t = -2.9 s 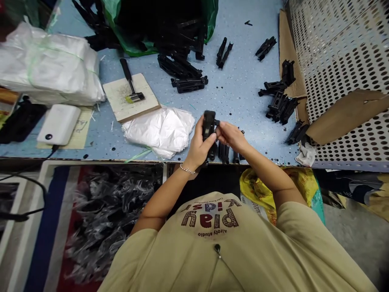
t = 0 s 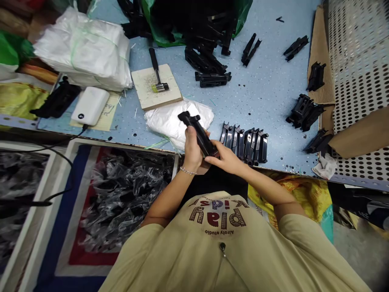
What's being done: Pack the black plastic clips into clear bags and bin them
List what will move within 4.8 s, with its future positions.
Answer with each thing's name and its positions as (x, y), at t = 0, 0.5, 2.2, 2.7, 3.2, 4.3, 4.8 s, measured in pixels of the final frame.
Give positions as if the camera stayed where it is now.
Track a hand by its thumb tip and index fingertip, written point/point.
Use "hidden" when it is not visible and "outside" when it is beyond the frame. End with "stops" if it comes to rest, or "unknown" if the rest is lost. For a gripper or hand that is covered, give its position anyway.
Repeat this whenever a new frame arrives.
black plastic clip: (226, 136) (226, 136) (221, 142) (217, 131) (218, 109) (192, 129) hidden
black plastic clip: (198, 134) (214, 106) hidden hidden hidden hidden hidden
clear plastic bag: hidden hidden hidden hidden (185, 125) (202, 124) hidden
left hand: (187, 125)/(201, 130) (192, 126)/(190, 129) unknown
right hand: (207, 156)/(207, 147) (222, 121)/(214, 128) (217, 146)/(221, 137) (220, 144)/(219, 129) (220, 123)/(222, 114) (206, 135)/(199, 141) (178, 168)/(170, 164)

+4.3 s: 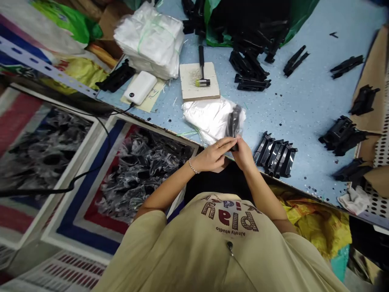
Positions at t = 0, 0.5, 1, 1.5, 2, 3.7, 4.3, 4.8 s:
black plastic clip: (263, 150) (263, 150) (264, 145) (259, 122) (245, 109) hidden hidden hidden
black plastic clip: (275, 157) (275, 157) (275, 157) (275, 157) (275, 157) (271, 156) (255, 131) (244, 107)
right hand: (235, 135)/(225, 139) (207, 159)/(198, 154) (250, 154)/(258, 144) (258, 136)/(254, 135) (245, 123)/(238, 125) (277, 152)/(265, 145) (252, 144)/(253, 135) (243, 116)/(240, 119)

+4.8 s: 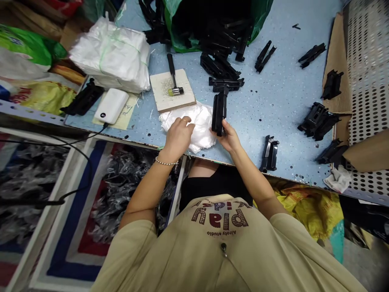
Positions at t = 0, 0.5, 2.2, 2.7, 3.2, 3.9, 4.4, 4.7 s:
black plastic clip: (219, 113) (211, 144) hidden hidden hidden hidden hidden hidden
black plastic clip: (270, 154) (270, 154) (268, 153) (237, 115) (221, 112) (211, 141) (179, 158) (158, 170)
clear plastic bag: hidden hidden hidden (198, 128) (194, 127) (202, 134) (182, 153) (160, 169)
right hand: (222, 120)/(220, 123) (215, 144)/(206, 149) (263, 165)/(269, 165) (240, 126)/(232, 129) (221, 115)/(219, 119) (218, 137)/(206, 146) (211, 180)/(201, 164) (216, 156)/(213, 152)

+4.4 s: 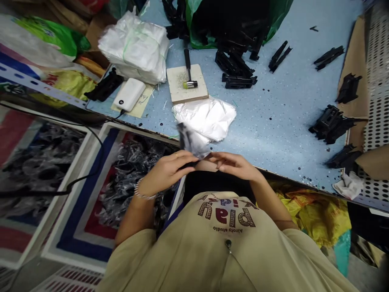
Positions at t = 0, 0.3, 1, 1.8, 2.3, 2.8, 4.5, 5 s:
black plastic clip: (192, 141) (167, 158) hidden hidden hidden hidden hidden hidden
black plastic clip: hidden hidden (226, 57) (267, 122) (262, 150) (267, 140) (272, 137) (272, 137)
black plastic clip: hidden hidden hidden (285, 120) (285, 120) (285, 120) (254, 140) (248, 137)
clear plastic bag: (192, 141) (167, 158) hidden hidden hidden hidden hidden hidden
left hand: (190, 166)/(197, 158) (176, 162)/(176, 161) unknown
right hand: (218, 168)/(209, 154) (224, 147)/(221, 144) (225, 70)/(230, 61) (270, 138)/(259, 134) (270, 134)/(259, 143) (257, 151)/(249, 162) (272, 141)/(269, 135) (248, 160)/(246, 165)

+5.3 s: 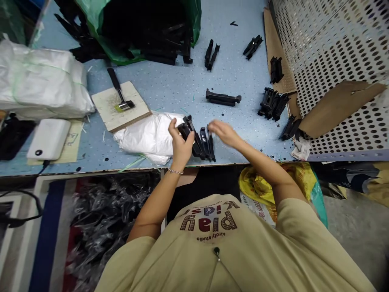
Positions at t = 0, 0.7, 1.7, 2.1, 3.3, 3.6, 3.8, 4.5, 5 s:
black plastic clip: (223, 98) hidden (205, 144) (200, 137) hidden hidden hidden hidden hidden
black plastic clip: hidden (273, 105) (273, 105) (273, 105) (214, 146) (204, 145) (207, 150) (202, 152) (207, 150)
right hand: (208, 124)/(206, 133) (220, 138)/(218, 129) (215, 132)/(214, 143) (204, 161)/(210, 159) (226, 127)/(225, 136) (214, 135)/(218, 136) (215, 143)/(222, 138) (213, 147)/(223, 148) (215, 148)/(225, 149)

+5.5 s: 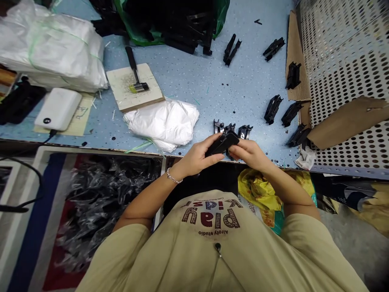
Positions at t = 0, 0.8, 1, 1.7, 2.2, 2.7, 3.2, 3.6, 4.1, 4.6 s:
black plastic clip: (220, 145) (211, 147) (207, 152) (211, 145) (212, 144) (210, 131) (216, 138) hidden hidden hidden
black plastic clip: (273, 109) (273, 109) (273, 109) (273, 109) (273, 109) (273, 109) (268, 106) (233, 136) (216, 143) (210, 138)
left hand: (223, 156)/(224, 133) (217, 145)/(215, 130) (216, 137)/(216, 138) (217, 141)/(214, 127) (218, 133)/(216, 128) unknown
right hand: (228, 145)/(234, 154) (226, 136)/(224, 146) (221, 141)/(229, 144) (221, 135)/(227, 140) (221, 136)/(226, 138) (212, 145)/(215, 155) (262, 112)/(262, 108) (239, 136)/(235, 127) (223, 135)/(225, 132) (217, 144)/(219, 146)

